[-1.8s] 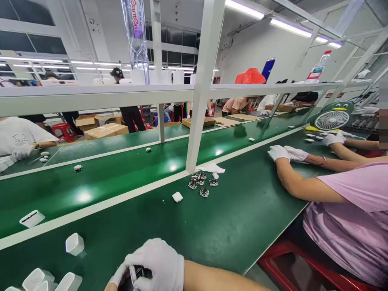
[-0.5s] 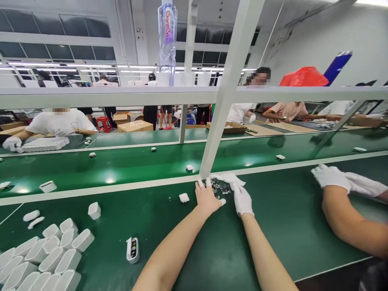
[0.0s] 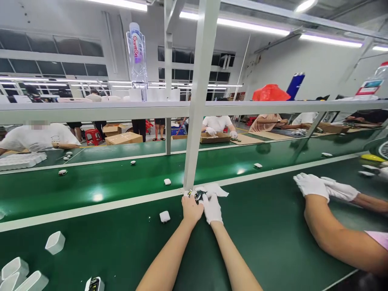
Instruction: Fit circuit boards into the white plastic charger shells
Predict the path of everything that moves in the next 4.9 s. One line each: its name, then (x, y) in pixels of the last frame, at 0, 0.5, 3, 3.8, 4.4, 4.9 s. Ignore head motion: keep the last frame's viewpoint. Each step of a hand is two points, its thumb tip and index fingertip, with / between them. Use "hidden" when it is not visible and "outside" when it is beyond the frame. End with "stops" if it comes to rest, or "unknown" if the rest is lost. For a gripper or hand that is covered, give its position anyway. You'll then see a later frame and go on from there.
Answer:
bunch of small circuit boards: (199, 196) (194, 219) outside outside stops
left hand: (200, 203)/(197, 196) (193, 197)/(192, 194) outside outside/(39, 290) outside/(91, 277) (68, 265)/(81, 232)
right hand: (204, 194)/(205, 194) (198, 199)/(198, 197) unknown

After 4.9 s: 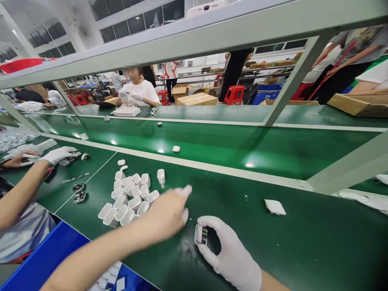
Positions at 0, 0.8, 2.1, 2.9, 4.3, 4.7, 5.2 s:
white charger shell with circuit board: (201, 234) (203, 236) (197, 232) (198, 237) (220, 238) (223, 228) (240, 172)
left hand: (186, 205)/(191, 184) (186, 196)/(191, 181) (200, 245)/(203, 223) (202, 246)/(203, 216) (208, 208)/(220, 230) (209, 203)/(223, 224) (193, 205)/(192, 194)
right hand: (204, 238)/(199, 223) (205, 239)/(201, 218) (204, 237)/(195, 219) (196, 232)/(193, 218) (219, 215)/(209, 223) (221, 210)/(220, 228) (235, 174)/(238, 171)

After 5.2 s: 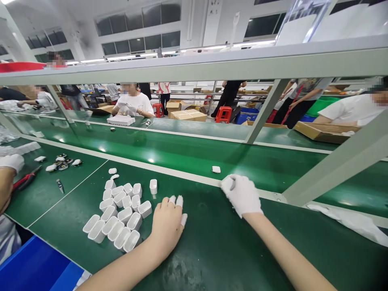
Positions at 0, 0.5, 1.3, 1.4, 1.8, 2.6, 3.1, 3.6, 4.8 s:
white charger shell with circuit board: (227, 184) (225, 167) (207, 171) stops
circuit board with white pad: (216, 169) (207, 167) (219, 227) (222, 233) (220, 235) (225, 232) (222, 240) (209, 240) (206, 244)
white plastic charger shell: (153, 187) (153, 185) (202, 231) (202, 232) (203, 235) (205, 236) (206, 241) (203, 244) (202, 245)
left hand: (184, 216)/(183, 205) (155, 203)/(157, 200) (203, 249)/(208, 240) (202, 244)/(206, 228) (201, 247)/(204, 220) (202, 246)/(209, 229) (206, 252)/(205, 235) (205, 260)/(202, 246) (200, 257)/(196, 246)
right hand: (222, 187)/(225, 184) (205, 167)/(208, 164) (222, 225)/(214, 212) (225, 231)/(215, 217) (217, 241)/(212, 220) (227, 219)/(215, 217) (211, 240)/(211, 232) (208, 250)/(204, 232) (207, 256)/(201, 231)

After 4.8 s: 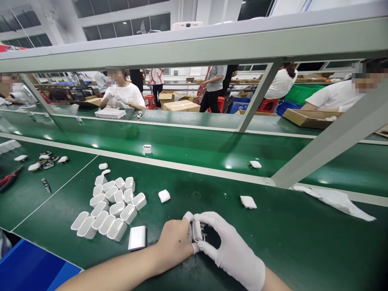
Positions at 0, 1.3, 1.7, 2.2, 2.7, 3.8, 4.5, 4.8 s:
circuit board with white pad: (199, 230) (203, 228) (202, 229) (207, 234) (207, 235) (209, 229) (210, 233) (225, 198)
white plastic charger shell: (196, 231) (202, 229) (198, 229) (199, 235) (199, 235) (205, 230) (210, 237) (224, 199)
left hand: (194, 243)/(191, 232) (203, 239)/(201, 221) (200, 237)/(204, 222) (202, 247)/(200, 227) (203, 250)/(200, 229) (196, 235)/(197, 214) (204, 247)/(205, 225) (181, 217)/(182, 195)
right hand: (201, 241)/(195, 219) (207, 238)/(203, 215) (212, 227)/(202, 224) (209, 227)/(205, 231) (210, 227)/(207, 236) (218, 227)/(216, 232) (205, 241)/(197, 215) (216, 200)/(216, 191)

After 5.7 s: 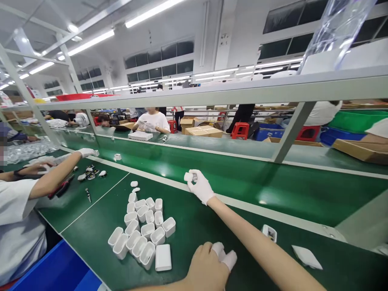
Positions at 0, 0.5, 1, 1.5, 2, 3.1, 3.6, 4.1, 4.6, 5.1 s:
circuit board with white pad: (217, 249) (231, 263) (240, 263) (241, 231) stops
circuit board with white pad: (189, 176) (263, 248) (266, 277) (266, 268) (258, 273) (265, 282) (247, 268) (244, 277) (250, 274) (245, 276)
white plastic charger shell: (169, 226) (169, 226) (191, 241) (216, 258) (230, 279) (230, 266) (235, 272) (238, 279) stops
left hand: (222, 285)/(233, 257) (232, 274)/(236, 246) (173, 221)/(174, 220) (222, 264)/(218, 246) outside/(241, 274) (233, 285)/(234, 250) outside/(242, 260) outside/(248, 270) outside/(246, 262) outside/(249, 265)
right hand: (187, 178)/(188, 173) (259, 256)/(249, 229) (265, 261)/(250, 280) (266, 257)/(246, 247) (256, 282)/(245, 256) (261, 260)/(249, 266) (251, 276)/(239, 255) (249, 288)/(236, 257) (250, 281)/(243, 253) (249, 284)/(239, 256)

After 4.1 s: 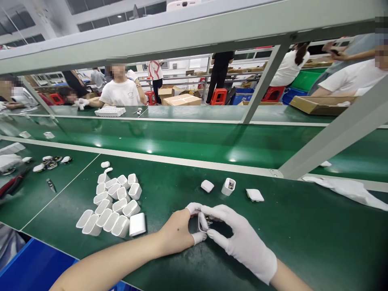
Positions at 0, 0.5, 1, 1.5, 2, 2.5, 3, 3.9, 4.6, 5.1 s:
circuit board with white pad: (204, 221) (209, 218) (206, 221) (205, 222) (204, 222) (206, 220) (209, 222) (214, 226) (213, 231) (208, 226)
white plastic charger shell: (201, 223) (203, 224) (202, 223) (201, 224) (202, 224) (204, 222) (208, 225) (215, 226) (215, 232) (209, 227)
left hand: (206, 235)/(209, 214) (207, 239)/(209, 209) (207, 237)/(210, 211) (208, 238)/(210, 214) (206, 237)/(208, 208) (202, 228)/(204, 203) (207, 236)/(208, 210) (213, 247)/(210, 212) (211, 243)/(211, 220) (205, 237)/(204, 220)
right hand: (209, 227)/(200, 208) (210, 222)/(207, 203) (209, 225)/(202, 207) (210, 226)/(200, 210) (208, 226)/(201, 212) (206, 227)/(202, 202) (202, 222)/(200, 211) (208, 223)/(217, 234) (217, 217)/(209, 229) (209, 222)/(204, 223)

